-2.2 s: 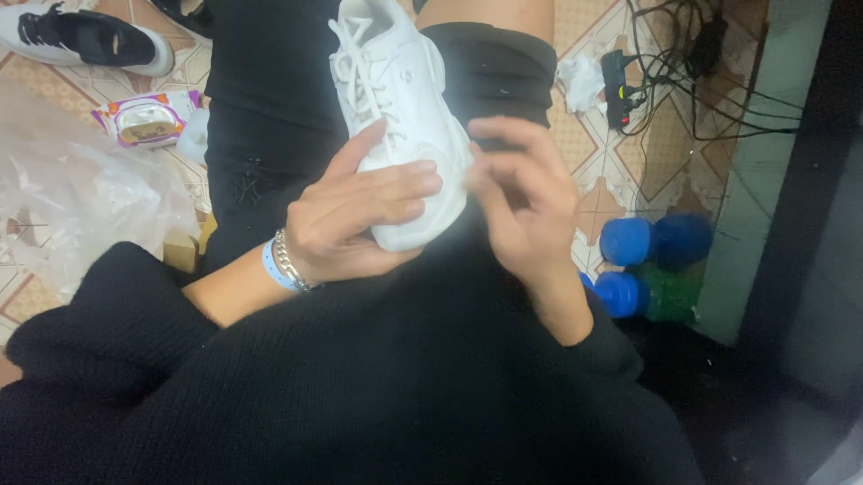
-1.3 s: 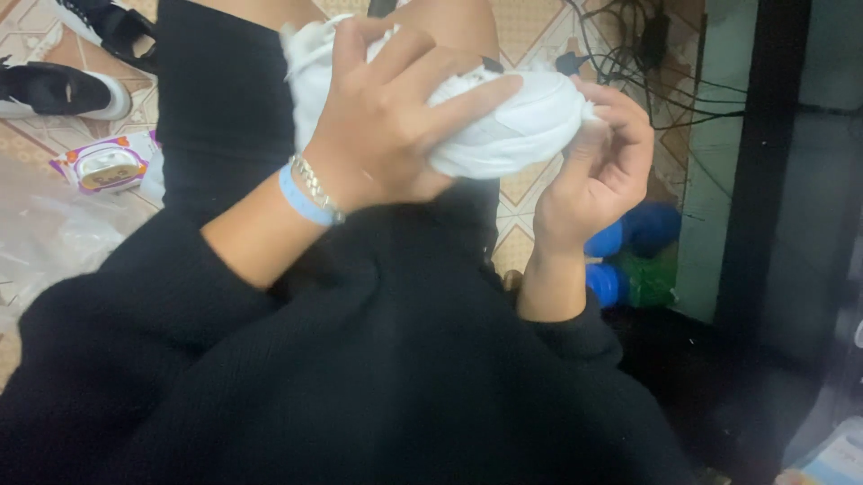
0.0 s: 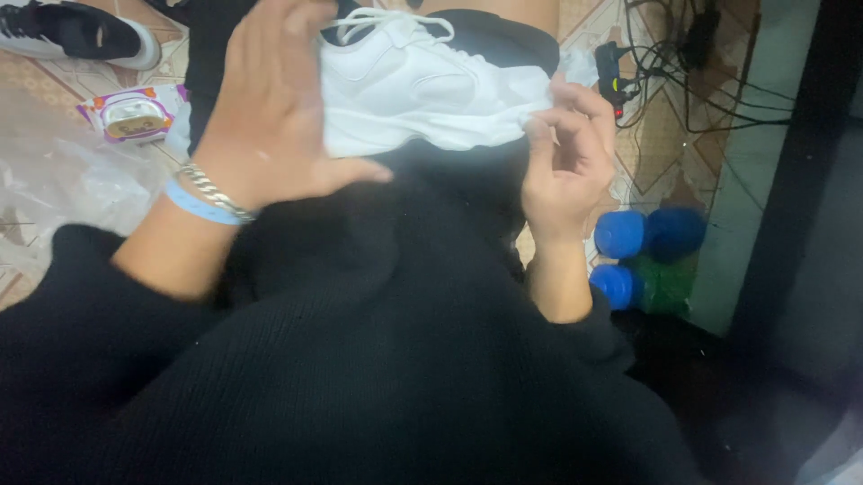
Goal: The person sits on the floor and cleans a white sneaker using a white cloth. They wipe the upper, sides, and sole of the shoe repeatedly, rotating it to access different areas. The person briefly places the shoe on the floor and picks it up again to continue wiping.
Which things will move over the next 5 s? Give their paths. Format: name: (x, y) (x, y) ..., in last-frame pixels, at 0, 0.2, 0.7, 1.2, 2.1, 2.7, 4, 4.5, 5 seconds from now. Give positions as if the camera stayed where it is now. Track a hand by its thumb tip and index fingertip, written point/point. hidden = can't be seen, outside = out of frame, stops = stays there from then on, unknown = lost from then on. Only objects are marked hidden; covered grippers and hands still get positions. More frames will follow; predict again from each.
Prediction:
white sneaker: (425, 92) (410, 96) (437, 121) (429, 129) (439, 102) (422, 61) outside stops
small white cloth wad: (529, 119) (512, 122) (503, 143) (466, 107) (601, 107) (587, 88) hidden hidden (604, 89)
left hand: (397, 174)/(330, 14) (363, 143)/(318, 31) (401, 178)/(363, 92) (410, 188)/(376, 110) (375, 148)/(399, 168) (359, 167)/(354, 161) outside outside outside
right hand: (536, 117)/(532, 122) (519, 119)/(520, 126) (509, 141)/(504, 153) (472, 102)/(470, 113) (611, 117)/(594, 111) (584, 104)/(582, 103) unknown

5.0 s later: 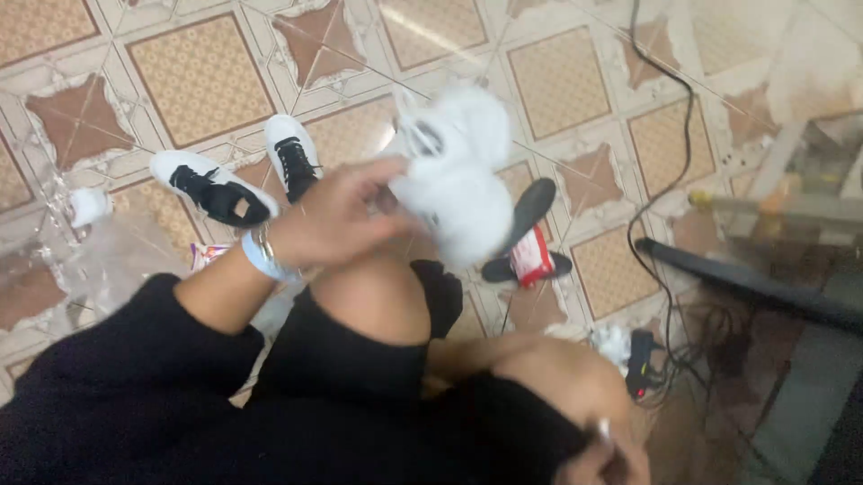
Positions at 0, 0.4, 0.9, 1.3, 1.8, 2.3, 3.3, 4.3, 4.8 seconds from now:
white sneaker: (456, 168) outside outside outside outside outside outside outside outside
small white cloth wad: (603, 430) outside outside outside outside outside outside outside outside
left hand: (427, 225)/(434, 186) outside outside outside outside outside outside outside (530, 452)/(491, 459)
right hand: (603, 425)/(620, 434) outside outside outside outside outside outside outside outside

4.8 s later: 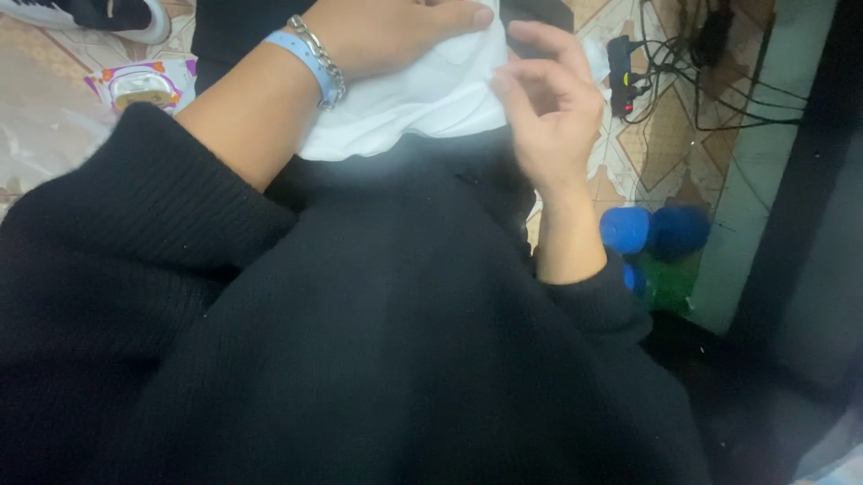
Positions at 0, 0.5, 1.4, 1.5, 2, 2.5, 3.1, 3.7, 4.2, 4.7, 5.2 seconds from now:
white sneaker: (418, 92) (390, 69) (420, 109) (419, 104) (427, 105) (424, 107) (424, 112) (386, 75) (455, 98) (474, 111) (470, 116)
small white cloth wad: (495, 77) (494, 82) (399, 171) (414, 160) (393, 174) (450, 128) hidden hidden hidden hidden hidden
left hand: (484, 8)/(444, 32) (328, 138)/(339, 5) (397, 178)/(382, 121) (400, 177)/(381, 117) (404, 180)/(386, 121) (386, 174)/(384, 166) (354, 126)/(363, 122) (283, 36)/outside (380, 113)/outside (422, 145)/outside (418, 153)/(409, 23)
right hand: (497, 71)/(497, 71) (500, 78)/(498, 82) (411, 160)/(406, 176) (419, 153)/(420, 158) (405, 168)/(404, 177) (458, 131)/(457, 123) (477, 102)/(503, 88) (462, 149)/(467, 143) (465, 267)/(436, 196) (463, 277)/(446, 177) (434, 294)/(424, 167)

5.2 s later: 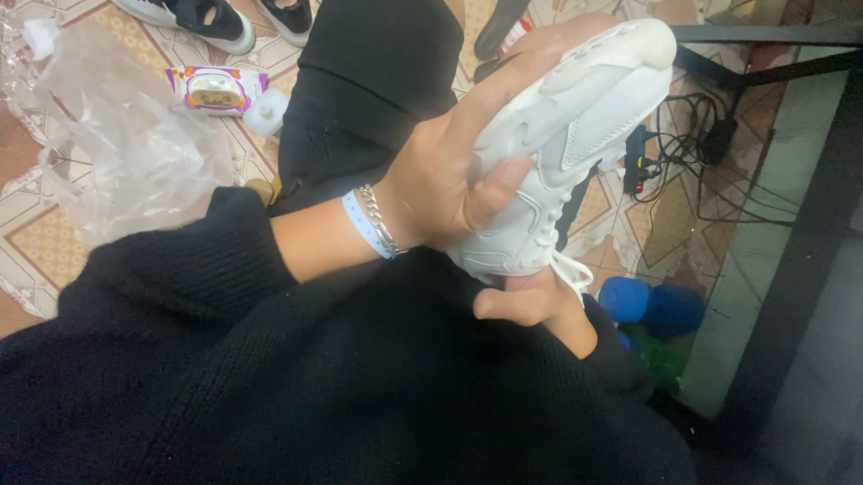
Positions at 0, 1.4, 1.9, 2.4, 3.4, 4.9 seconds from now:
white sneaker: (556, 151) (545, 152) (539, 156) (540, 150) (444, 105) (501, 136)
left hand: (522, 167)/(539, 69) (523, 143)/(533, 61) (527, 146)/(528, 66) (507, 141)/(522, 61) outside (528, 158)/outside
right hand: (479, 306)/(491, 191) (462, 287)/(475, 195) (448, 289)/(454, 193) (459, 292)/(469, 187) (532, 198)/(527, 176) (551, 164)/(536, 176)

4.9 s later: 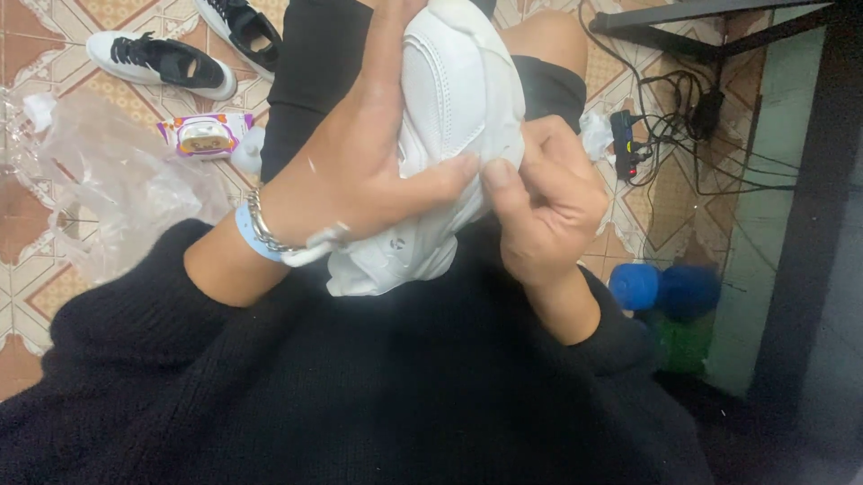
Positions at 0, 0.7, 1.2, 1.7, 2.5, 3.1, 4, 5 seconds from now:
white sneaker: (445, 141) (448, 145) (446, 145) (447, 142) (483, 146) (421, 126) (424, 141) (418, 139)
small white cloth wad: hidden hidden hidden hidden hidden (530, 164) (481, 117) (444, 141)
left hand: (472, 158)/outside (468, 164)/outside (483, 163)/outside (464, 155)/outside (443, 259)/(403, 227) (379, 115)/(345, 134) (400, 133)/(362, 160) (394, 125)/(352, 149)
right hand: (497, 161)/(491, 174) (505, 161)/(494, 182) (497, 165)/(482, 176) (497, 159)/(483, 167) (558, 138)/(566, 191) (537, 154)/(555, 140) (484, 118)/(481, 123) (446, 139)/(449, 142)

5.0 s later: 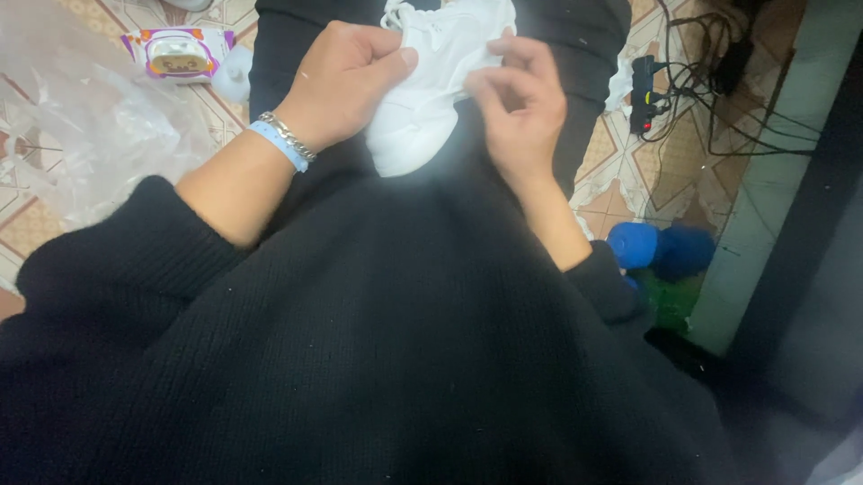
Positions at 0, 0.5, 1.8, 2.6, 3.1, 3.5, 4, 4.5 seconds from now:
white sneaker: (438, 74) (434, 74) (429, 76) (430, 73) (477, 73) (528, 72) (549, 65) (554, 70)
small white cloth wad: (468, 78) (435, 133) (437, 124) (433, 140) (500, 151) (545, 150) (523, 142) hidden
left hand: (410, 55)/(361, 81) (410, 59)/(359, 79) (408, 65)/(359, 85) (407, 68)/(364, 81) (448, 76)/(445, 71) (534, 49)/(527, 45) (569, 24)/(533, 41) (591, 44)/(538, 56)
right hand: (471, 76)/(474, 80) (434, 129)/(437, 139) (438, 120)/(443, 128) (435, 136)/(434, 143) (503, 139)/(504, 147) (559, 138)/(550, 149) (531, 136)/(533, 142) (586, 120)/(569, 134)

